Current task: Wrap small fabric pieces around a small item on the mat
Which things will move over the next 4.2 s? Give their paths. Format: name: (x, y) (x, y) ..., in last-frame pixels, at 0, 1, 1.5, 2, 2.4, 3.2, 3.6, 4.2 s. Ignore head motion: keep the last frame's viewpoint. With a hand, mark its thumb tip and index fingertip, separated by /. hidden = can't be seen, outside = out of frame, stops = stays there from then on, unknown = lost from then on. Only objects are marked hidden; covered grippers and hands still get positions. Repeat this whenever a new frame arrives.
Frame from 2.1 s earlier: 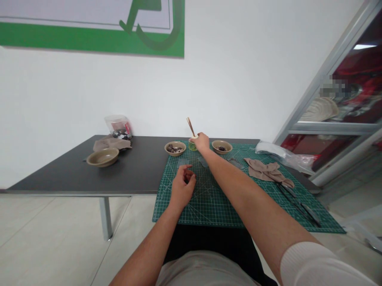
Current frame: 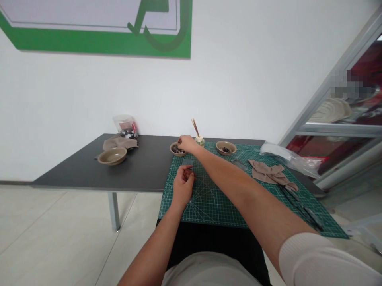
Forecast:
small gray fabric piece: (239, 165) (239, 165) (239, 165) (239, 165) (236, 166) (230, 166) (223, 168) (209, 175)
left hand: (193, 173)/(192, 167) (202, 173)/(201, 171) (202, 175)/(198, 174) (202, 176)/(201, 172) (203, 177)/(202, 172) (204, 176)/(203, 173) (209, 177)/(208, 177) (209, 178)/(207, 179)
right hand: (180, 147)/(178, 143) (225, 165)/(224, 160) (222, 170)/(222, 162) (218, 164)/(218, 160) (229, 164)/(231, 160) (233, 170)/(231, 168) (227, 173)/(224, 170) (212, 179)/(206, 171)

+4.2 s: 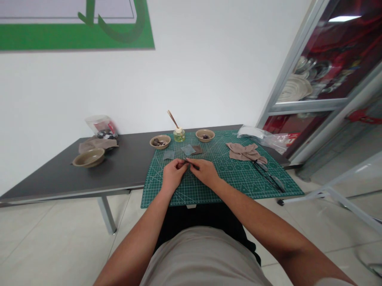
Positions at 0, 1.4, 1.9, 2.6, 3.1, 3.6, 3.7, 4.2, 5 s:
left hand: (187, 164)/(187, 166) (185, 166)/(184, 167) (185, 165)/(183, 167) (185, 165)/(183, 167) (187, 164)/(187, 164) (187, 164)/(186, 164) (187, 164)/(186, 164) (187, 165)/(187, 166) (187, 163)/(186, 158)
right hand: (191, 166)/(185, 159) (189, 167)/(182, 161) (188, 168)/(181, 162) (188, 167)/(180, 161) (189, 165)/(180, 158) (190, 165)/(181, 159) (190, 164)/(182, 158) (190, 165)/(182, 158) (196, 160)/(190, 152)

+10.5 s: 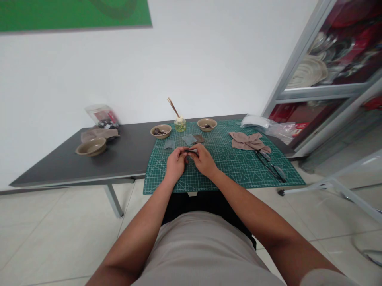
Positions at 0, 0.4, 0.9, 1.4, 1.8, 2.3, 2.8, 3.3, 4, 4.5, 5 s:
right hand: (190, 152)/(189, 152) (190, 152)/(190, 151) (190, 152)/(191, 152) (191, 153)/(191, 152) (191, 153)/(192, 152) (191, 153)/(191, 152) (191, 152)/(192, 151) (191, 153)/(193, 152) (194, 149)/(196, 148) (192, 153)/(192, 150) (191, 153)/(192, 154)

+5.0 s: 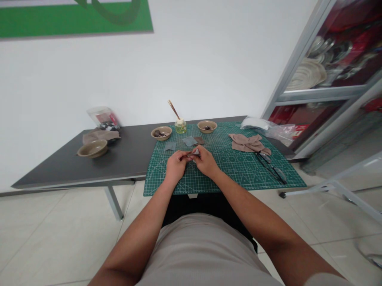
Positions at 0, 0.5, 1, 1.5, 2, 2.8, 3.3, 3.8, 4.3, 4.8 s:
small gray fabric piece: (196, 153) (196, 153) (195, 153) (195, 152) (194, 154) (194, 155) (195, 154) (195, 154) (195, 151) (200, 164)
left hand: (188, 158)/(192, 154) (188, 158)/(192, 155) (189, 158)/(193, 156) (188, 158)/(192, 157) (188, 159)/(192, 156) (188, 159)/(191, 156) (187, 160)/(191, 156) (188, 159)/(190, 155) (189, 156)/(187, 150) (196, 159)/(195, 155)
right hand: (191, 155)/(192, 155) (193, 155)/(193, 156) (194, 156)/(192, 156) (192, 156)/(191, 155) (192, 156)/(192, 156) (193, 156)/(191, 156) (193, 156)/(192, 156) (193, 157)/(192, 157) (194, 156)/(197, 146) (197, 156)/(196, 153)

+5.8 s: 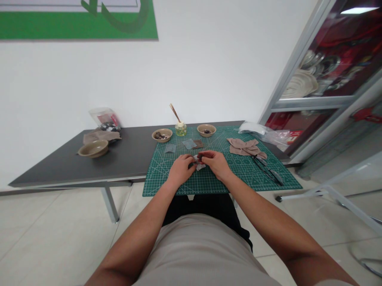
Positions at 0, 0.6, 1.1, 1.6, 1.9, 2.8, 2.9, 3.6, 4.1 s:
right hand: (200, 159)/(198, 154) (194, 161)/(194, 152) (200, 162)/(194, 159) (199, 164)/(195, 163) (199, 164)/(195, 164) (200, 165)/(195, 165) (199, 163)/(195, 163) (199, 165)/(195, 165) (199, 166)/(195, 166)

